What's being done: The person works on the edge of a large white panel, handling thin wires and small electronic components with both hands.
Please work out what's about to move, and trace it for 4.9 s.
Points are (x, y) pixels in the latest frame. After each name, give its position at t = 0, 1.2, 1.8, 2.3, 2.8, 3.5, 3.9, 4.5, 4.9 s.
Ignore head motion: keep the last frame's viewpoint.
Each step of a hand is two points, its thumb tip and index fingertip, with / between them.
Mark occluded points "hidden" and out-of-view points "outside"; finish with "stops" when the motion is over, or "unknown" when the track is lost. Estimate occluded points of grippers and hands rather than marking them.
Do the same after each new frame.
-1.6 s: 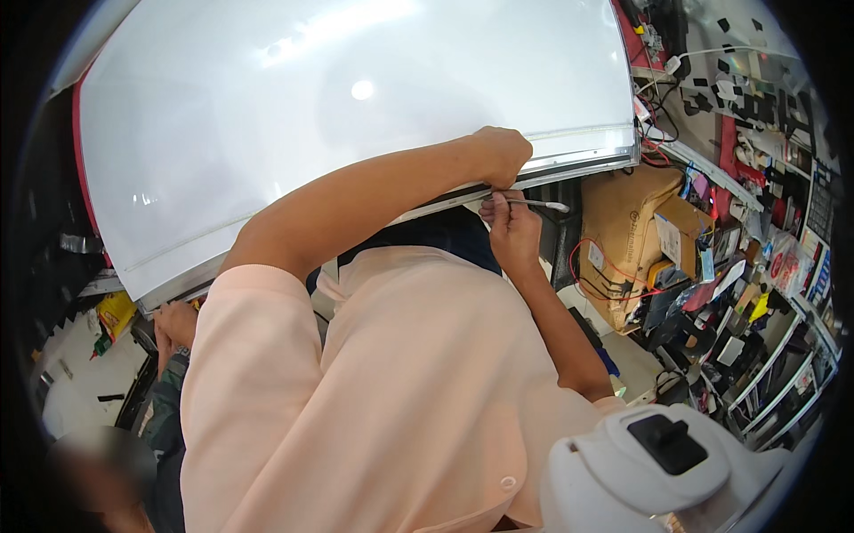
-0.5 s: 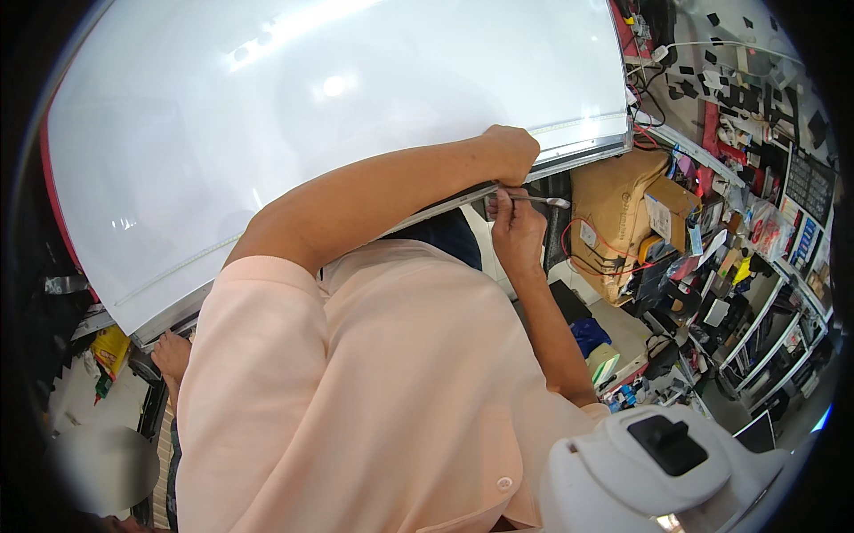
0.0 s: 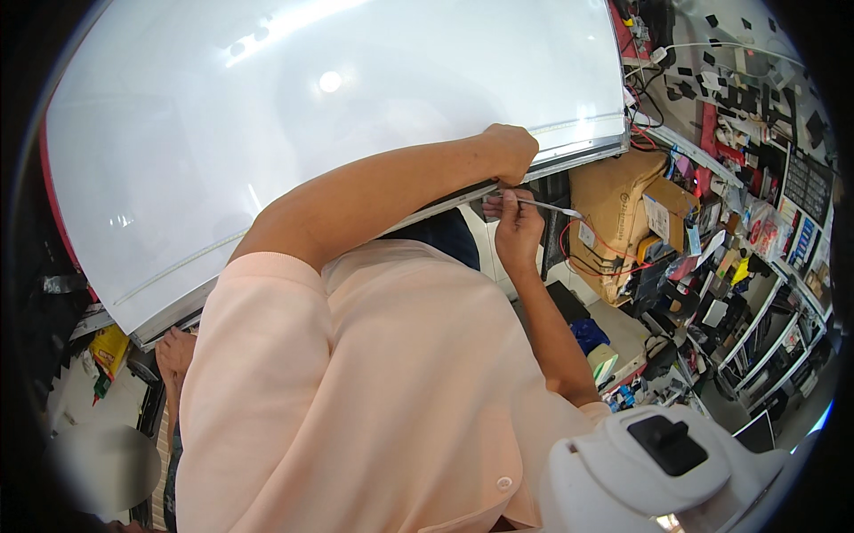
slim metal prying tool: (544, 205) (545, 208) (533, 203) (543, 210) (531, 208) (535, 216) (528, 211) stops
long thin LED strip: (440, 207) (423, 210) (423, 210) (420, 214) (419, 212) (413, 213) (412, 215) (407, 217) (407, 219)
left hand: (501, 177)/(508, 167) (490, 182)/(494, 170) (493, 178)/(497, 168) (485, 187)/(489, 175) (487, 180)/(491, 172) (479, 185)/(483, 173) (482, 184)/(486, 171) (475, 185)/(480, 173) (474, 190)/(478, 177)
right hand: (508, 191)/(498, 195) (511, 193)/(499, 194) (494, 194)/(488, 200) (507, 196)/(495, 197) (491, 198)/(486, 199) (494, 201)/(484, 201) (485, 198)/(476, 201) (476, 202)/(469, 205) (484, 203)/(474, 203)

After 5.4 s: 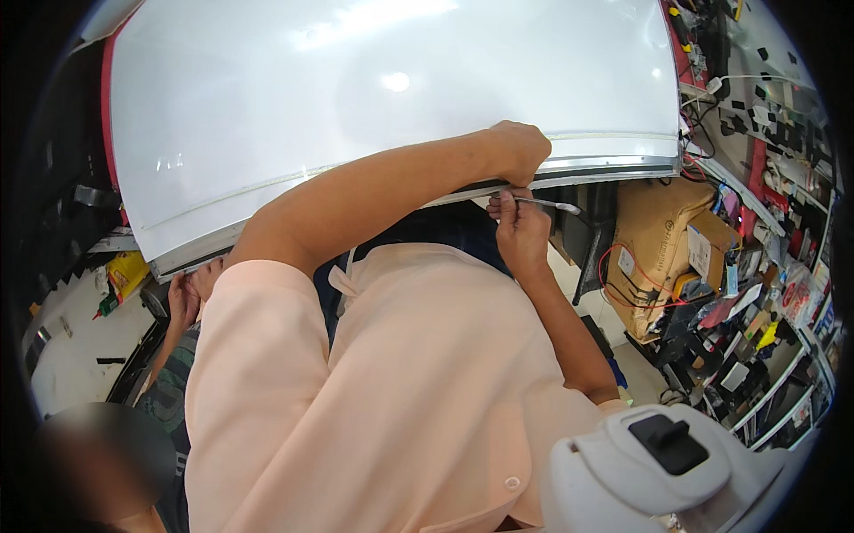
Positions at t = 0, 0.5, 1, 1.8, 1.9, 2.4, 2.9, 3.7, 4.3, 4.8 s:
slim metal prying tool: (547, 203) (558, 216) (547, 216) (552, 224) (544, 216) (555, 225) (543, 214) (537, 220) (543, 218) (532, 210)
long thin LED strip: (450, 197) (438, 202) (435, 207) (441, 206) (441, 207) (435, 210) (438, 209) (430, 209) stops
left hand: (513, 174)/(516, 166) (515, 182)/(517, 171) (510, 183)/(514, 176) (502, 186)/(513, 179) (503, 185)/(514, 179) (503, 188)/(514, 180) (505, 185)/(515, 179) (497, 185)/(506, 179) stops
right hand: (503, 192)/(499, 197) (513, 196)/(502, 197) (505, 201)/(500, 202) (507, 203)/(500, 204) (501, 200)/(496, 205) (514, 203)/(504, 202) (497, 201)/(492, 205) (493, 204)/(488, 205) (500, 202)/(491, 202) (484, 199)/(479, 202)

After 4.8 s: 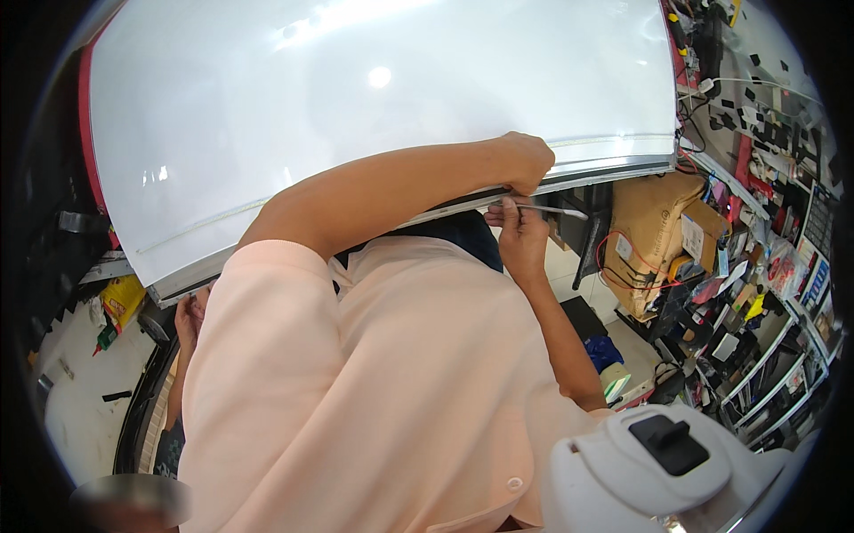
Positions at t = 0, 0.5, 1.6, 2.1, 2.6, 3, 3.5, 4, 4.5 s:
slim metal prying tool: (550, 209) (552, 222) (550, 209) (567, 209) (558, 206) (547, 224) (550, 218) (536, 210) (538, 213)
long thin LED strip: (444, 211) (440, 211) (321, 242) (324, 236) (305, 238) (461, 207) (454, 209) (447, 210) (445, 208)
left hand: (514, 185)/(518, 178) (510, 189)/(516, 182) (530, 189)/(535, 179) (528, 186)/(534, 176) (539, 183)/(541, 171) (502, 191)/(509, 181) (505, 189)/(508, 181) (501, 189)/(506, 180) (493, 191)/(499, 185)
right hand: (505, 200)/(498, 202) (507, 206)/(500, 206) (508, 204)/(503, 207) (529, 197)/(516, 195) (516, 203)/(502, 197) (506, 205)/(489, 206) (506, 203)/(487, 204) (489, 204)/(479, 206) (491, 206)/(477, 207)

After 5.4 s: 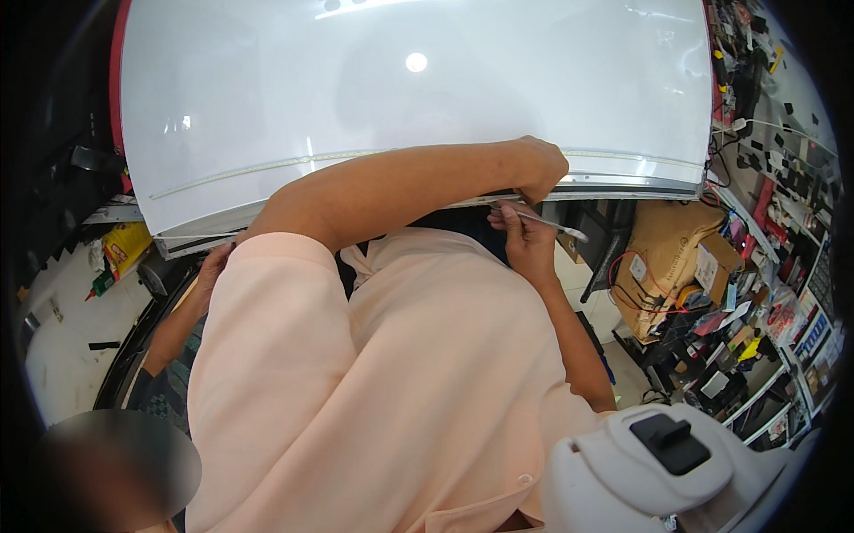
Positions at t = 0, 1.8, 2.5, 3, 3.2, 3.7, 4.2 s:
slim metal prying tool: (550, 224) (544, 216) (530, 212) (542, 208) (532, 212) (528, 225) (535, 214)
long thin LED strip: (467, 203) (449, 204) stops
right hand: (507, 207)/(497, 205) (494, 203)/(483, 206) (484, 203)/(475, 210) (494, 200)/(474, 201) (485, 204)/(475, 207) (486, 208)/(485, 209) (488, 204)/(484, 209)

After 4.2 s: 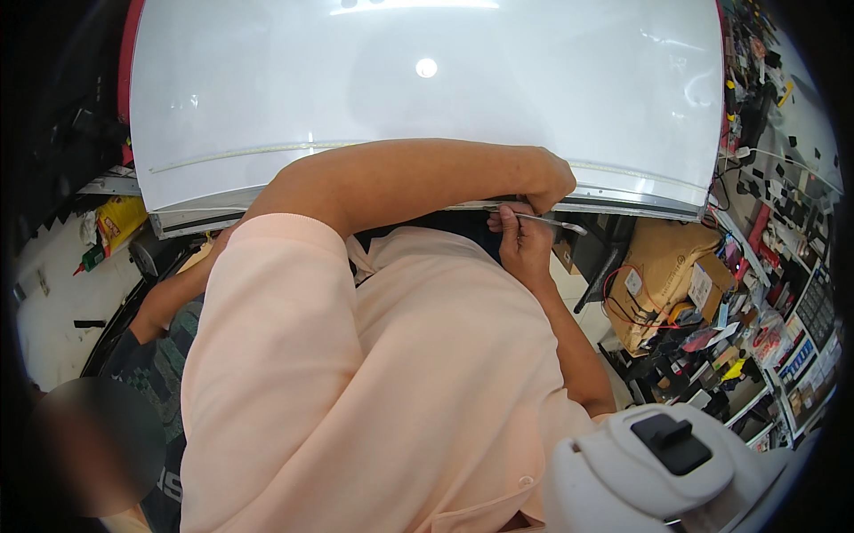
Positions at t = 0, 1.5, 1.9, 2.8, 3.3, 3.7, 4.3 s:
slim metal prying tool: (548, 221) (537, 217) (542, 224) (526, 216) (517, 236) (572, 257) (660, 256)
long thin LED strip: (462, 207) (450, 204) (450, 203) (450, 204) (465, 205) (539, 200) (558, 194)
left hand: (528, 200)/(532, 198) (519, 199)/(522, 194) (518, 199)/(521, 195) (518, 200)/(521, 195) (521, 206)/(525, 198) (509, 202)/(510, 194) (546, 208)/(521, 185)
right hand: (504, 208)/(499, 212) (493, 208)/(485, 210) (496, 209)/(483, 207) (480, 208)/(470, 205) (477, 218)/(464, 209) (549, 245)/(538, 242) (649, 254)/(643, 246)

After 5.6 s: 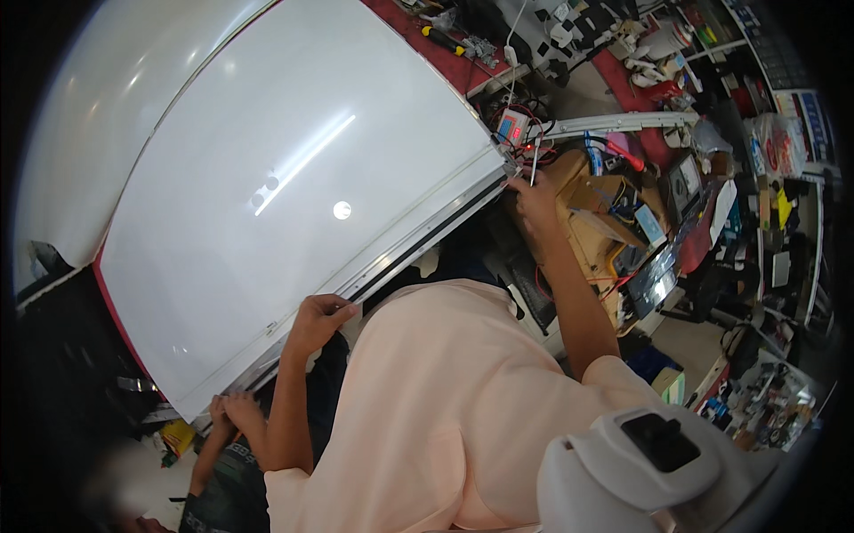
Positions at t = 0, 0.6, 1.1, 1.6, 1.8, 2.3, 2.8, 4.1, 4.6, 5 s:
slim metal prying tool: (535, 161) (524, 154) (526, 156) (526, 157) (525, 158) (524, 159) (532, 167) (522, 160) (510, 151) (499, 151)
long thin LED strip: (371, 292) (376, 286) (381, 279) (382, 279) (382, 281) (390, 278) (433, 246) (442, 278) (440, 287) (432, 300)
left hand: (356, 306)/(352, 312) (350, 308)/(344, 311) (347, 307)/(342, 307) (349, 307)/(344, 307) (352, 306)/(346, 307) (390, 266)/(374, 264) (508, 174)/(510, 168) (498, 195)/(492, 177) (483, 177)/(481, 169) (486, 177)/(483, 168)
right hand: (511, 180)/(517, 170) (510, 177)/(508, 171) (512, 177)/(508, 170) (512, 178)/(507, 170) (511, 178)/(505, 171) (508, 178)/(503, 175) (511, 180)/(509, 178) (497, 177)/(497, 170) (501, 169)/(490, 169) (494, 170)/(486, 170)

